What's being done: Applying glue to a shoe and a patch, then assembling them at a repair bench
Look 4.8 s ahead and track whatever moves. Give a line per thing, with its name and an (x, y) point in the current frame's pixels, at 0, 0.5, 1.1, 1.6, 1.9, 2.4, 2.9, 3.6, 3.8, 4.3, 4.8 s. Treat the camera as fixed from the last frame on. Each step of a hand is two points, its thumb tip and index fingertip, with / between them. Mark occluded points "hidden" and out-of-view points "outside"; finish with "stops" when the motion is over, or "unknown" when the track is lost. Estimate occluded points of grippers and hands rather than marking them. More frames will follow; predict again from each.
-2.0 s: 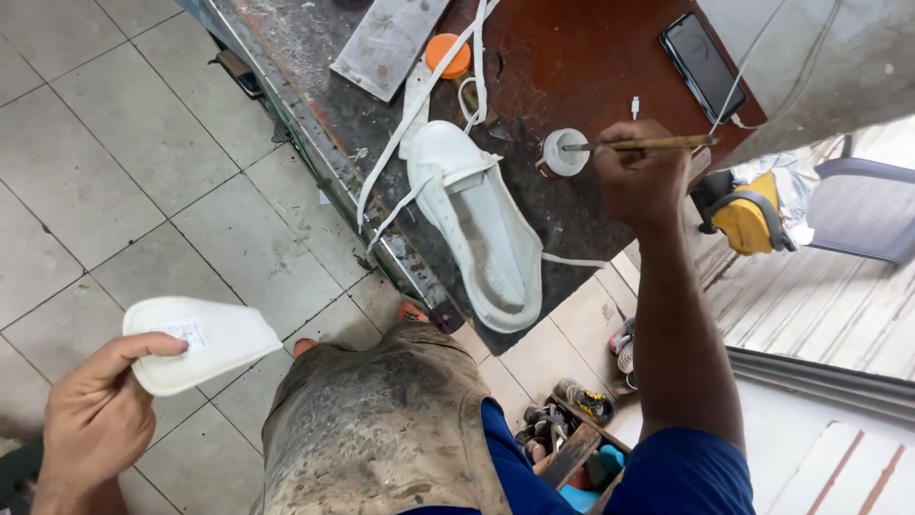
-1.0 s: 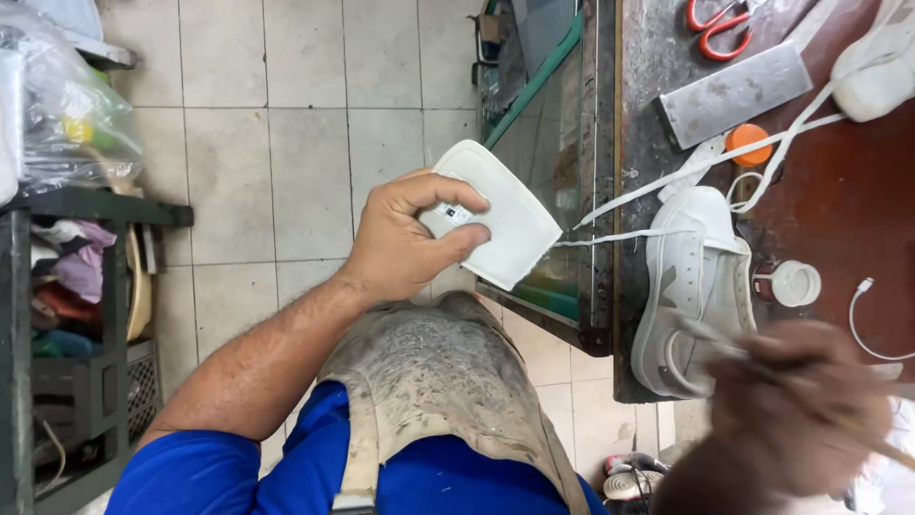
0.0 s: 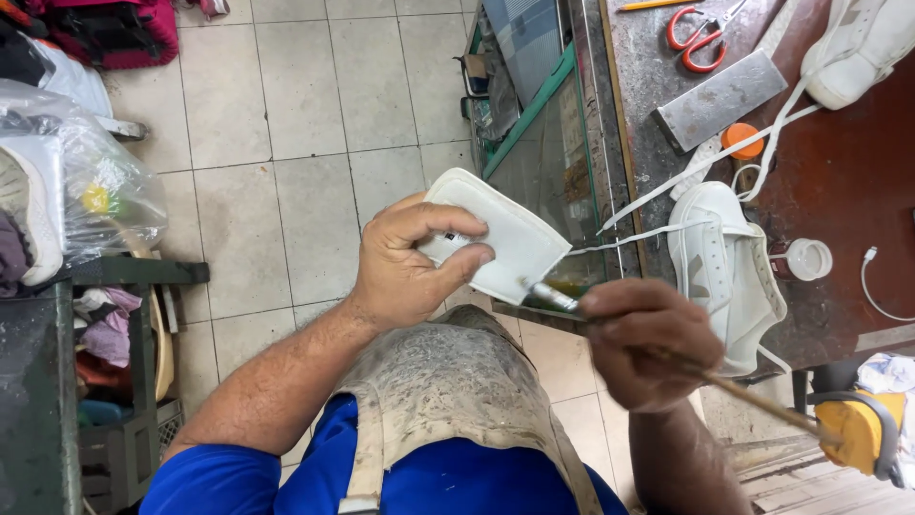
long wooden-handled glue brush: (686, 366) (715, 324) (706, 333) (666, 354) (695, 312) (662, 345) (692, 326) (616, 389) (695, 353) (827, 293) (818, 295)
white shoe tongue patch: (495, 236) (498, 241) (484, 250) (484, 236) (487, 240) (475, 225) (474, 241) (500, 248) (527, 224) (643, 230) (821, 260)
left hand: (493, 248)/(484, 227) (493, 253)/(483, 231) (479, 260)/(468, 241) (484, 250)/(472, 232) (486, 249)/(473, 229) (470, 239)/(457, 218) (468, 252)/(456, 226) (494, 255)/(486, 229) (505, 241)/(512, 205) (628, 248)/(643, 229) (793, 261)/(802, 320)
right hand: (600, 319)/(612, 340) (622, 297)/(637, 305) (627, 308)/(636, 319) (573, 318)/(585, 330) (602, 281)/(616, 291) (555, 316)/(575, 324) (612, 281)/(620, 300) (575, 356)/(586, 373) (748, 404)/(702, 408) (835, 299)/(859, 289) (831, 315)/(845, 290)

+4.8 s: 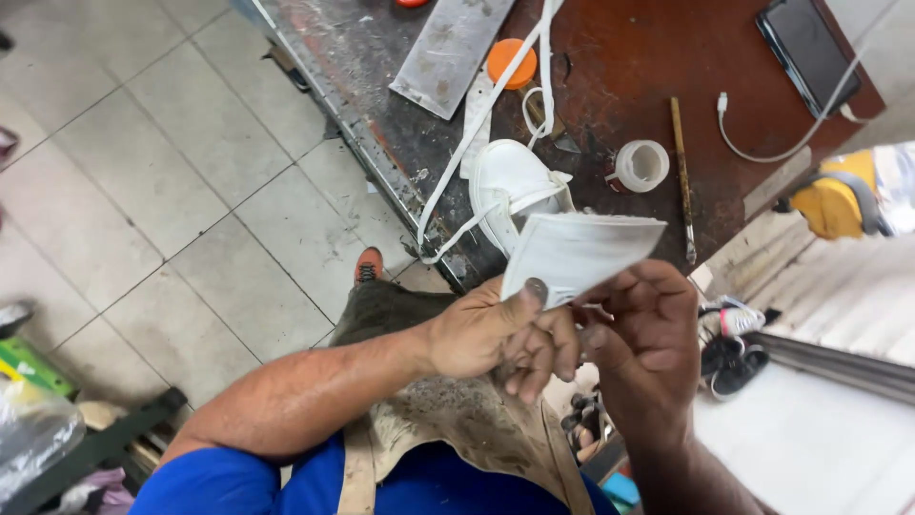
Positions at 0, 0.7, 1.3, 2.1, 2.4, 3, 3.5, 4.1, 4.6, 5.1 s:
white shoe tongue patch: (575, 255) (578, 290) (569, 254) (556, 241) (551, 241) (558, 245) (557, 241) (558, 243) (556, 250) (561, 223)
white sneaker with loose laces: (526, 215) (536, 228) (532, 232) (530, 238) (528, 238) (536, 237) (534, 236) (535, 241) (535, 241) (536, 225)
left hand: (529, 290)/(586, 332) (491, 205)/(520, 185) (498, 206)/(521, 211) (479, 209)/(515, 206) (481, 205)/(514, 206) (490, 161)/(518, 155) (514, 154)/(523, 160) (525, 150)/(525, 159) (536, 144)/(528, 153) (536, 136)/(525, 141)
right hand: (596, 336)/(621, 272) (615, 313)/(624, 295) (580, 266)/(589, 248) (568, 247)/(590, 223) (556, 239)/(588, 218) (569, 242)/(602, 229) (556, 236)/(596, 232) (551, 239)/(566, 248) (548, 248)/(565, 264) (562, 245)/(606, 247)

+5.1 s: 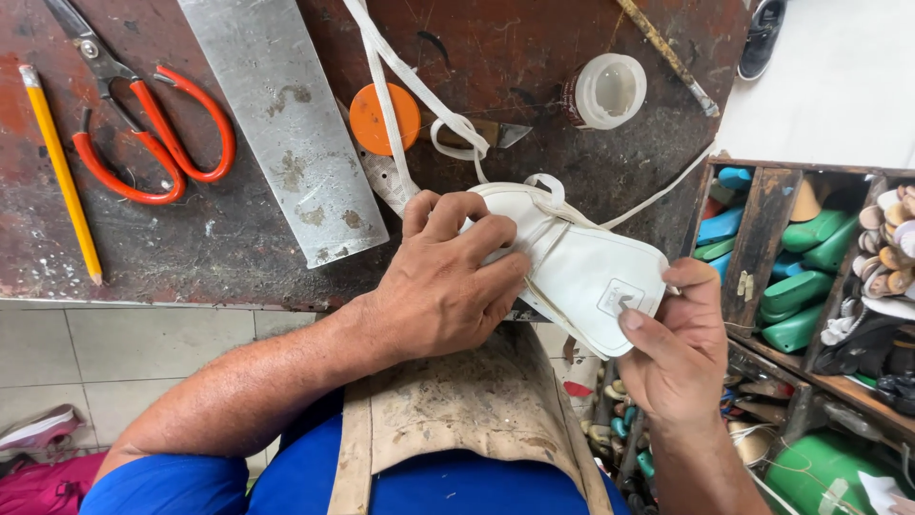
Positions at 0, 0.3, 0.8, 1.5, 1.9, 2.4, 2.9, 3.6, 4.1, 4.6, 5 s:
white shoe tongue patch: (598, 285) (605, 283) (608, 267) (614, 276) (609, 274) (608, 274) (611, 274) (611, 272) (609, 272) (613, 274) (616, 286)
left hand: (520, 267)/(511, 274) (513, 267)/(507, 274) (512, 268)/(515, 281) (523, 262)/(528, 261) (519, 263)/(523, 261) (523, 267)/(545, 244) (527, 269)/(546, 245) (528, 267)/(549, 245) (529, 271)/(548, 244) (517, 265)/(546, 251) (510, 272)/(546, 255)
right hand: (620, 314)/(665, 285) (645, 309)/(659, 275) (608, 280)/(600, 239) (660, 282)/(598, 239) (601, 291)/(586, 230) (609, 288)/(597, 238) (607, 288)/(595, 232) (607, 286)/(584, 237) (602, 288)/(584, 235) (622, 300)/(595, 247) (639, 339)/(598, 264)

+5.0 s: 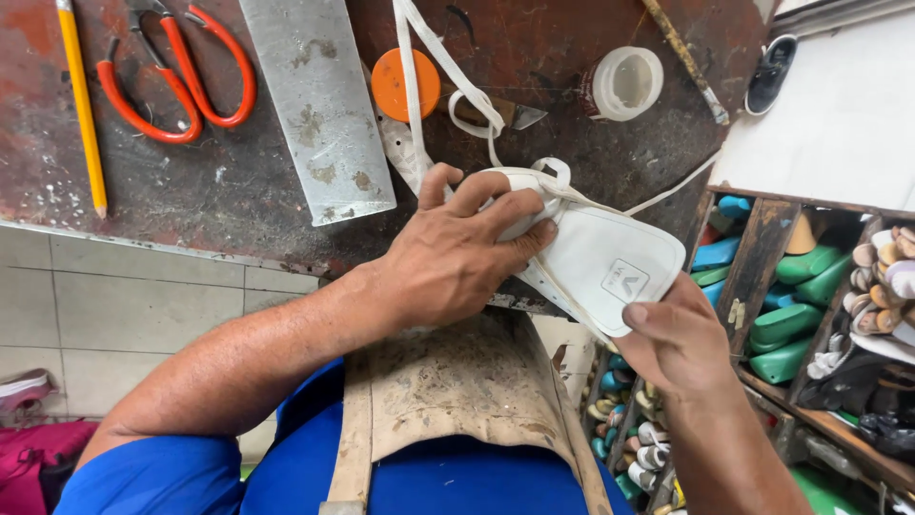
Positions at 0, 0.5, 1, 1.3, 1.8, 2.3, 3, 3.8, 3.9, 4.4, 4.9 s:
white shoe tongue patch: (613, 267) (599, 265) (595, 310) (615, 362) (625, 321) (624, 322) (597, 315) (589, 318) (598, 321) (604, 331) (599, 325)
white sneaker with loose laces: (572, 246) (575, 268) (569, 323) (589, 358) (602, 326) (606, 331) (585, 317) (576, 321) (582, 324) (589, 329) (592, 321)
left hand: (509, 247)/(546, 232) (574, 393)/(528, 287) (502, 316)/(561, 234) (552, 343)/(551, 288) (586, 343)/(588, 284) (573, 336)/(588, 344) (581, 315)/(586, 292) (584, 304)/(567, 288) (588, 333)/(565, 294) (570, 321)/(557, 283) (597, 315)/(589, 292)
right hand: (632, 319)/(597, 245) (655, 304)/(656, 280) (586, 426)/(585, 408) (637, 376)/(661, 373) (645, 349)/(663, 272) (643, 341)/(650, 298) (655, 319)/(650, 271) (631, 309)/(621, 277) (632, 306)/(618, 273) (637, 294)/(614, 290) (660, 301)/(665, 279)

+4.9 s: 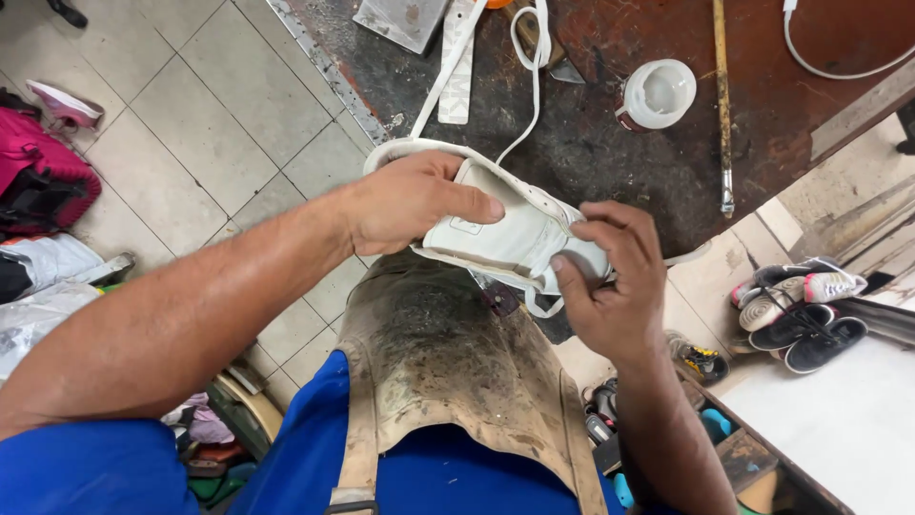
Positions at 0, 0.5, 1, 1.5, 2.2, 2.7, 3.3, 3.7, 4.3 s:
left hand: (500, 213)/(510, 205) (472, 240)/(491, 229) (485, 238)/(520, 220) (474, 225)/(497, 224) (452, 240)/(445, 230) (462, 248)/(449, 232) (472, 219)/(484, 239) (471, 199)/(512, 218) (474, 222)/(515, 228)
right hand: (561, 250)/(578, 225) (545, 253)/(560, 234) (542, 248)/(568, 219) (546, 238)/(559, 214) (538, 252)/(561, 218) (541, 244)/(561, 215) (541, 245)/(562, 214) (531, 251)/(554, 216) (527, 250)/(554, 217)

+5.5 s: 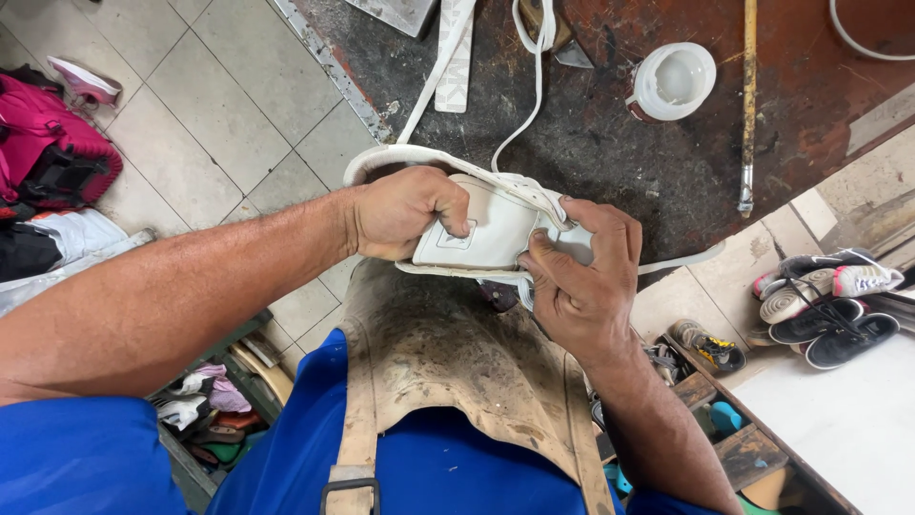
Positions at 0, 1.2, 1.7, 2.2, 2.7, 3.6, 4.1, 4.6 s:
white shoe tongue patch: (478, 229) (466, 265) (456, 267) (462, 275) (433, 272) (484, 224) (495, 229) (508, 215)
white sneaker with loose laces: (475, 223) (449, 261) (446, 262) (440, 252) (422, 262) (463, 209) (478, 223) (489, 206)
left hand: (456, 233)/(477, 231) (453, 269)/(454, 202) (436, 231)/(437, 172) (451, 231)/(455, 164) (367, 254)/(405, 153) (409, 245)/(468, 147) (410, 245)/(470, 150) (399, 260)/(429, 99)
right hand: (524, 248)/(528, 237) (482, 312)/(518, 255) (466, 280)/(488, 229) (482, 280)/(492, 265) (428, 312)/(474, 267) (482, 290)/(556, 200) (492, 293)/(556, 214) (500, 289)/(565, 217)

